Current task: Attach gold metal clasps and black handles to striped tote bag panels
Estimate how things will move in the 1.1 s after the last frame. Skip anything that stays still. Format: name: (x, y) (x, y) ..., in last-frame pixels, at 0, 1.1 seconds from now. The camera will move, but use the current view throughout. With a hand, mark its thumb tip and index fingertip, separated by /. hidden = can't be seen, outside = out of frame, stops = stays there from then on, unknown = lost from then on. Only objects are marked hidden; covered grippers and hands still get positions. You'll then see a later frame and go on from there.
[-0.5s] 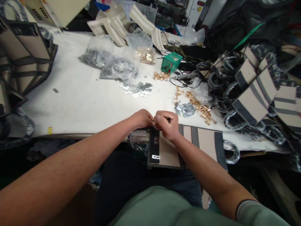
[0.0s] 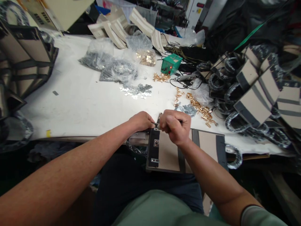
striped tote bag panel: (187, 151) (185, 164)
left hand: (154, 127)/(152, 127) (170, 143)/(170, 134)
right hand: (163, 117)/(164, 131) (196, 151)/(193, 145)

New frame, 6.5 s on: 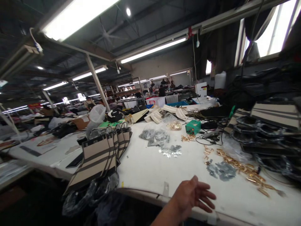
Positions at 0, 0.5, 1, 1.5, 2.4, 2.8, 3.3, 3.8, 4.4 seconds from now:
striped tote bag panel: hidden outside (141, 181) (136, 187) outside outside (173, 223) stops
stack of striped tote bag panels: hidden (165, 195) (139, 168) (147, 163) stops
left hand: (195, 176)/(210, 191) (163, 169)/(178, 172) unknown

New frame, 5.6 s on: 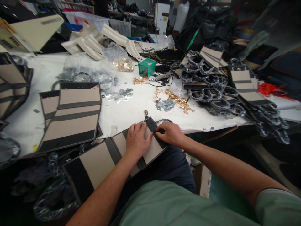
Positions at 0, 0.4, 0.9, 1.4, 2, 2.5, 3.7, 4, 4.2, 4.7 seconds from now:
striped tote bag panel: (118, 157) (116, 157) (117, 155) (118, 155) (117, 155) (117, 155) (111, 155) (114, 158) stops
right hand: (157, 134)/(156, 132) (158, 132)/(156, 132) (157, 132)/(157, 131) (159, 133)/(157, 133) (157, 134)/(159, 135) (157, 135)/(158, 135) (157, 135)/(157, 135) (156, 135)/(157, 135) (159, 135)/(157, 134) (156, 139)/(154, 138)

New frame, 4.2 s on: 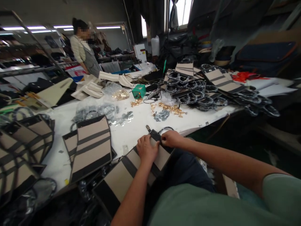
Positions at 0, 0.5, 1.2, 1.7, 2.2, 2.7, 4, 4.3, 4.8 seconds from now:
striped tote bag panel: (133, 172) (132, 171) (134, 164) (132, 163) (137, 157) (140, 154) (138, 156) (136, 158) (138, 154)
right hand: (163, 141)/(162, 141) (162, 145)/(160, 145) (160, 145)/(159, 147) (160, 144)/(160, 145) stops

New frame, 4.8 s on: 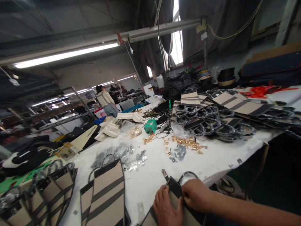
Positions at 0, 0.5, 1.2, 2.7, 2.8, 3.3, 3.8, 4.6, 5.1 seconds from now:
striped tote bag panel: (159, 219) (166, 215) (165, 215) outside outside outside outside outside outside
left hand: (174, 197)/(168, 187) (176, 196)/(168, 187) (178, 201)/(169, 189) (180, 201)/(169, 188) (180, 201)/(169, 187) (182, 198)/(170, 185) stops
right hand: (186, 198)/(186, 199) (182, 157)/(181, 157) (176, 149)/(175, 150) (173, 188)/(171, 189) (173, 187)/(171, 188) (172, 186)/(170, 187) (172, 186)/(171, 186) (166, 171)/(168, 173) (169, 154)/(173, 160)

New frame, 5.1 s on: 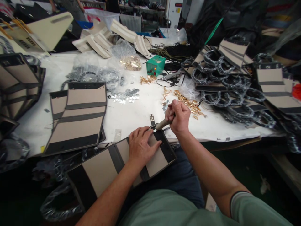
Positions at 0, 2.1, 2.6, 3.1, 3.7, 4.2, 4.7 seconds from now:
striped tote bag panel: (122, 164) (126, 170) (125, 170) (126, 171) (144, 146) (147, 142) (150, 138)
metal hand tool: (163, 124) (151, 123) (153, 125) (156, 126) hidden hidden hidden
left hand: (158, 141)/(154, 131) (151, 128)/(145, 131) (149, 129)/(145, 132) (148, 128)/(145, 133) (144, 129)/(143, 131) stops
right hand: (172, 101)/(170, 111) (142, 119)/(152, 129) (147, 113)/(153, 127) (147, 119)/(155, 129) (128, 102)/(125, 102) (130, 102)/(128, 101) (132, 102)/(127, 101)

